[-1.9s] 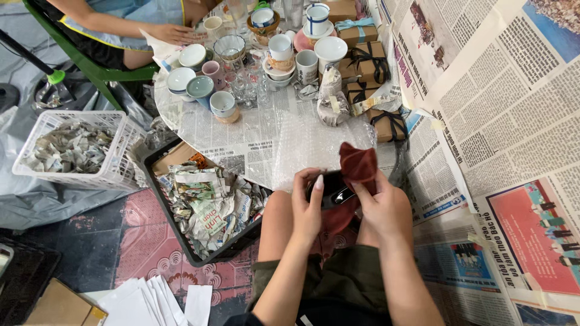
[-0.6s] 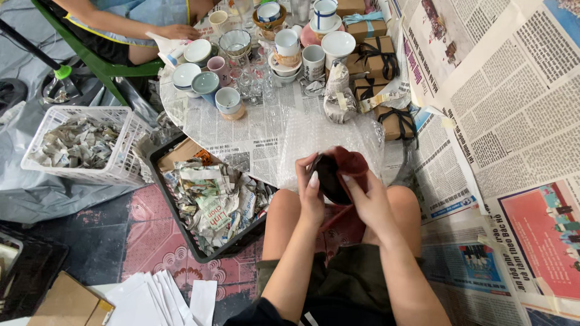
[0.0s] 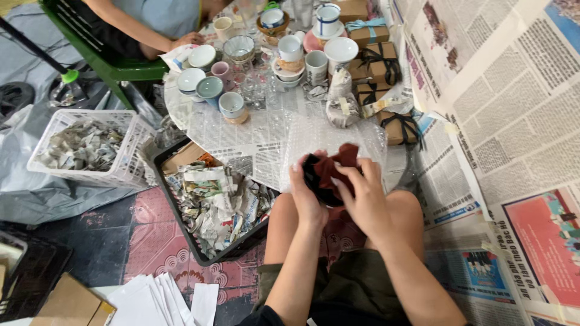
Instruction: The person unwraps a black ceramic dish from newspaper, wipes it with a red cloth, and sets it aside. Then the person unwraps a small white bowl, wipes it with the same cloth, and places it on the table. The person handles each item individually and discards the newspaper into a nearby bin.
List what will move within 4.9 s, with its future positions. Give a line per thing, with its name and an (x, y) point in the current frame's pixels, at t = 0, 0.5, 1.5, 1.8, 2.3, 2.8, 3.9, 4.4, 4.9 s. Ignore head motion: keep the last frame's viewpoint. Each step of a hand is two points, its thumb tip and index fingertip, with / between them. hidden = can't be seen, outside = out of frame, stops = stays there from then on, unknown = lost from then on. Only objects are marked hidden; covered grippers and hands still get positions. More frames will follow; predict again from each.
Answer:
black ceramic dish: (316, 179) (315, 169) (329, 181) (335, 184) (323, 173) (333, 171) (345, 168) (334, 162) (329, 161)
red cloth: (336, 168) (331, 187) (350, 202) (359, 177) (334, 176) (344, 178) (367, 158) (338, 178) (327, 171)
left hand: (297, 165)/(312, 155) (302, 165)/(310, 162) (300, 172)/(315, 158) (308, 166)/(329, 165) (304, 158)/(331, 163) (319, 160)/(344, 168) (334, 170)/(339, 155) (321, 176)/(323, 160) (313, 173)/(312, 153)
right hand: (336, 182)/(338, 165) (332, 193)/(332, 182) (355, 176)/(349, 164) (361, 171)/(358, 166) (333, 199)/(328, 182) (340, 200)/(338, 180) (357, 171)/(367, 145) (351, 186)/(343, 164) (332, 185)/(326, 169)

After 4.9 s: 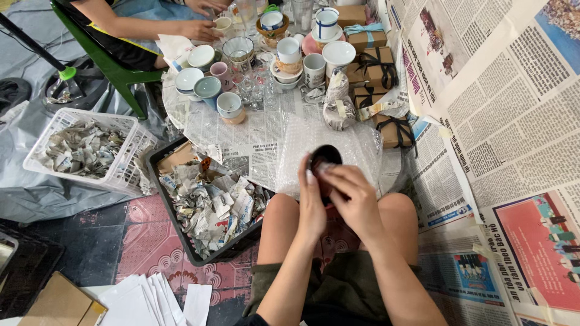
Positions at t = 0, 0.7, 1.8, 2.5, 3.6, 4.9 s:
black ceramic dish: (324, 163) (335, 181) (338, 164) (327, 176) (315, 167) (330, 189)
red cloth: (323, 174) (365, 176) (351, 182) (352, 201) (335, 174) (324, 160)
left hand: (309, 175)/(308, 155) (315, 180)/(323, 171) (322, 167)/(323, 149) (305, 163)/(341, 160) (298, 159)/(332, 148) (317, 166)/(330, 152)
right hand: (327, 187)/(321, 171) (362, 189)/(363, 167) (349, 179)/(350, 172) (357, 179)/(367, 159) (338, 190)/(335, 179) (336, 174)/(331, 159)

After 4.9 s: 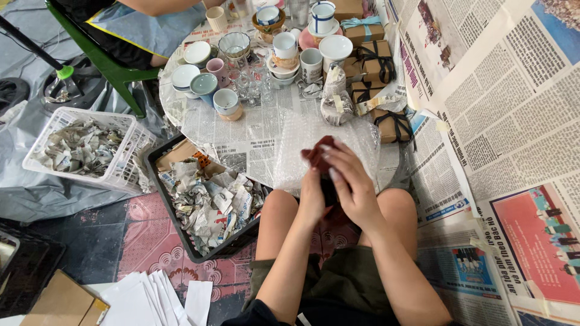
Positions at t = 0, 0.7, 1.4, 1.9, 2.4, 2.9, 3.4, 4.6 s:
black ceramic dish: (327, 186) (322, 182) (302, 155) (309, 160) (331, 166) (311, 155) (315, 162) (326, 167)
red cloth: (321, 156) (335, 167) (310, 169) (335, 173) (341, 173) (323, 155) (362, 172) (380, 157)
left hand: (314, 162)/(328, 148) (303, 169)/(315, 145) (290, 160)/(294, 140) (285, 160)/(300, 137) (321, 158)/(330, 136) (301, 158)/(309, 136) (289, 151)/(308, 130) (311, 156)/(320, 150)
right hand: (333, 170)/(328, 155) (345, 161)/(336, 143) (320, 192)/(316, 168) (339, 187)/(340, 166) (350, 158)/(342, 134) (324, 186)/(318, 171) (390, 155)/(384, 146) (370, 150)/(376, 139)

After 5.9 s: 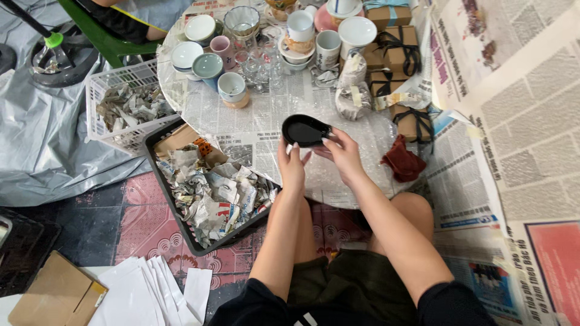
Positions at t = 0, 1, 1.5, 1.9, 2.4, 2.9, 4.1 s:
black ceramic dish: (305, 130) (246, 121) stops
crumpled newspaper wrapping: (353, 101) (353, 101) (353, 101) (353, 101) (356, 100) (358, 98) (350, 186)
taped newspaper strip: (395, 100) (395, 100) (395, 100) (395, 100) (395, 100) hidden (355, 150)
short piece of masking tape: hidden hidden hidden hidden (354, 102) (355, 98) (348, 184)
left hand: (295, 142)/(283, 130) (246, 128)/(238, 127) (300, 120)/(292, 107) (344, 114)/(331, 100) (353, 110)/(331, 97) (357, 110)/(337, 99) (339, 176)/(342, 165)
right hand: (325, 139)/(324, 125) (259, 122)/(264, 108) (332, 123)/(330, 110) (365, 111)/(378, 100) (363, 92)/(362, 95) (368, 91)/(376, 90) (363, 186)/(362, 170)

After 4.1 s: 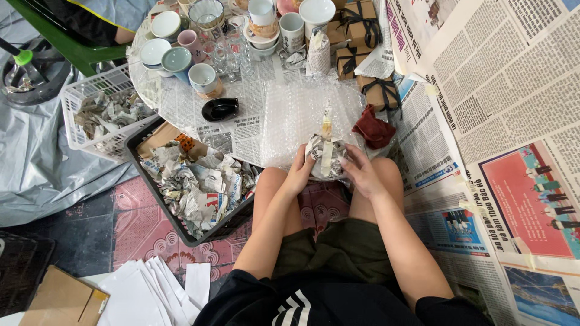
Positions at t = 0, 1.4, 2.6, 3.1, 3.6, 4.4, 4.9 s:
crumpled newspaper wrapping: (326, 158) (318, 152) (305, 144) (303, 145) (300, 142) (291, 138) (274, 138)
taped newspaper strip: (327, 122) (345, 107) (366, 99) stops
short piece of masking tape: (326, 158) (320, 153) (317, 156) (316, 166) (351, 155) (375, 128) (367, 128)
left hand: (316, 150)/(318, 141) (308, 146)/(309, 136) (294, 138)/(294, 134) (289, 140)/(293, 138) (285, 138)/(285, 134) (265, 140)/(285, 130) (250, 145)/(267, 130)
right hand: (339, 156)/(338, 143) (357, 116)/(355, 111) (329, 163)/(327, 160) (327, 177)/(325, 174) (353, 160)/(354, 153) (379, 132)/(384, 123) (372, 130)/(374, 122)

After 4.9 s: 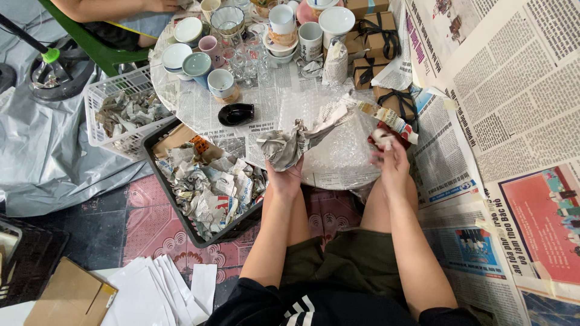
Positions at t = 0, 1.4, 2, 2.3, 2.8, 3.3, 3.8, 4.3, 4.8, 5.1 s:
crumpled newspaper wrapping: (288, 146) (307, 145) (318, 143) (339, 142) (342, 155) (332, 139) (339, 123) (341, 118) (332, 118) (340, 112)
left hand: (264, 152)/(281, 137) (278, 147)/(293, 136) (292, 146)/(297, 134) (322, 160)/(311, 134) (322, 154)/(321, 146) (303, 147)/(304, 140) (334, 162)/(319, 131) (336, 159)/(315, 131) (313, 146)/(309, 135) (311, 148)/(304, 133)
right hand: (387, 143)/(390, 134) (381, 160)/(389, 147) (355, 158)/(347, 154) (351, 145)/(350, 131) (355, 142)/(356, 135) (348, 156)/(353, 136) (347, 151)/(355, 134) (345, 149)/(348, 140) (348, 153)/(386, 137) (337, 155)/(337, 134)

